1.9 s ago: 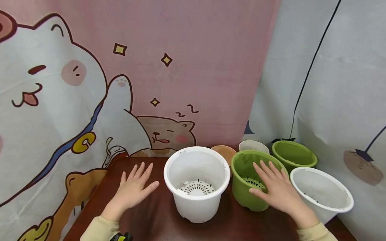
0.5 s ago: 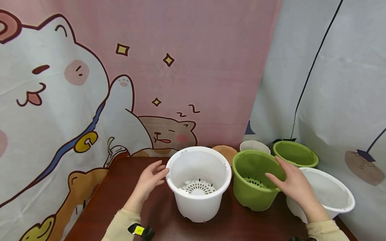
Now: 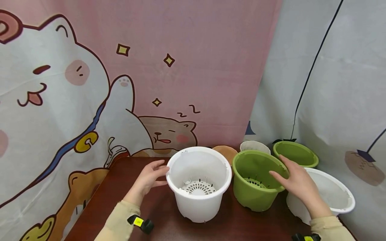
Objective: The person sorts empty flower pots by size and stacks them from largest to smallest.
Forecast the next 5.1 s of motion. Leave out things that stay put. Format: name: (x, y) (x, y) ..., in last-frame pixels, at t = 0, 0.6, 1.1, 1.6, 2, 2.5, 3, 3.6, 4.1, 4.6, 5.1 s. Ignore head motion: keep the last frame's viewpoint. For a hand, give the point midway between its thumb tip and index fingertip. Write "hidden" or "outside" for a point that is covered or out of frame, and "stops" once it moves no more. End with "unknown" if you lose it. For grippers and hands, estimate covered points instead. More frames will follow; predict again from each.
large green plastic flower pot: (259, 180) (259, 180) (259, 180) (259, 180) (259, 180) (260, 180) (260, 180) (265, 173) (271, 161) (271, 148) (264, 136)
right hand: (280, 164) (284, 162) (288, 160) (288, 162) (286, 161) (284, 167) (286, 169) (293, 163) (302, 152) (304, 143) (300, 132)

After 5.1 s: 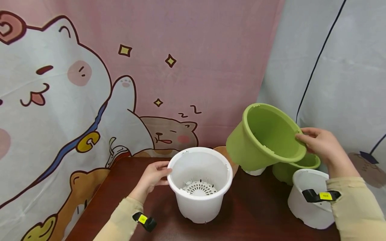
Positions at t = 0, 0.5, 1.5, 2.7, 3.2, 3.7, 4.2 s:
large green plastic flower pot: (265, 137) (255, 131) (224, 139) (208, 163) (204, 166) (201, 168) (200, 170)
right hand: (302, 133) (292, 128) (255, 130) (233, 147) (228, 152) (225, 153) (224, 154)

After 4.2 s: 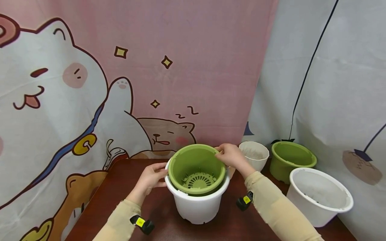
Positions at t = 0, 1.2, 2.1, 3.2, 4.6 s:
right hand: (221, 154) (217, 154) (225, 154) (247, 160) (300, 164)

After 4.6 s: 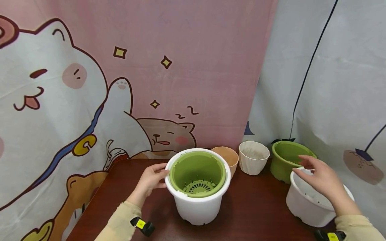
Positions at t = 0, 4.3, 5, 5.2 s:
medium white plastic flower pot: (317, 197) (293, 189) (278, 171) (274, 167)
right hand: (301, 164) (324, 182) (307, 167) (302, 162)

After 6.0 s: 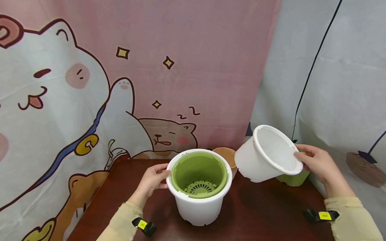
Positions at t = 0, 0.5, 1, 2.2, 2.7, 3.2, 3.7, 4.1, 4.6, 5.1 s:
medium white plastic flower pot: (269, 154) (261, 147) (249, 143) (217, 152) (211, 158) (207, 163) (203, 167) (201, 169) (200, 170) (198, 171)
right hand: (299, 150) (291, 141) (277, 136) (240, 138) (232, 142) (227, 147) (223, 151) (220, 153) (219, 155) (218, 156)

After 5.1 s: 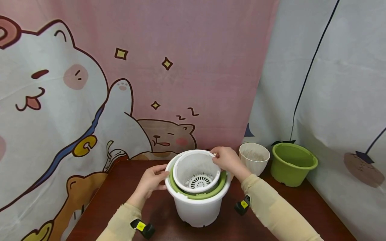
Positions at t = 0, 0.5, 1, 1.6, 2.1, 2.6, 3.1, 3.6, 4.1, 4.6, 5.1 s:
right hand: (217, 156) (216, 157) (215, 157) (216, 158) (218, 158) (219, 156) (223, 157) (230, 158) (239, 159) (250, 162) (265, 162)

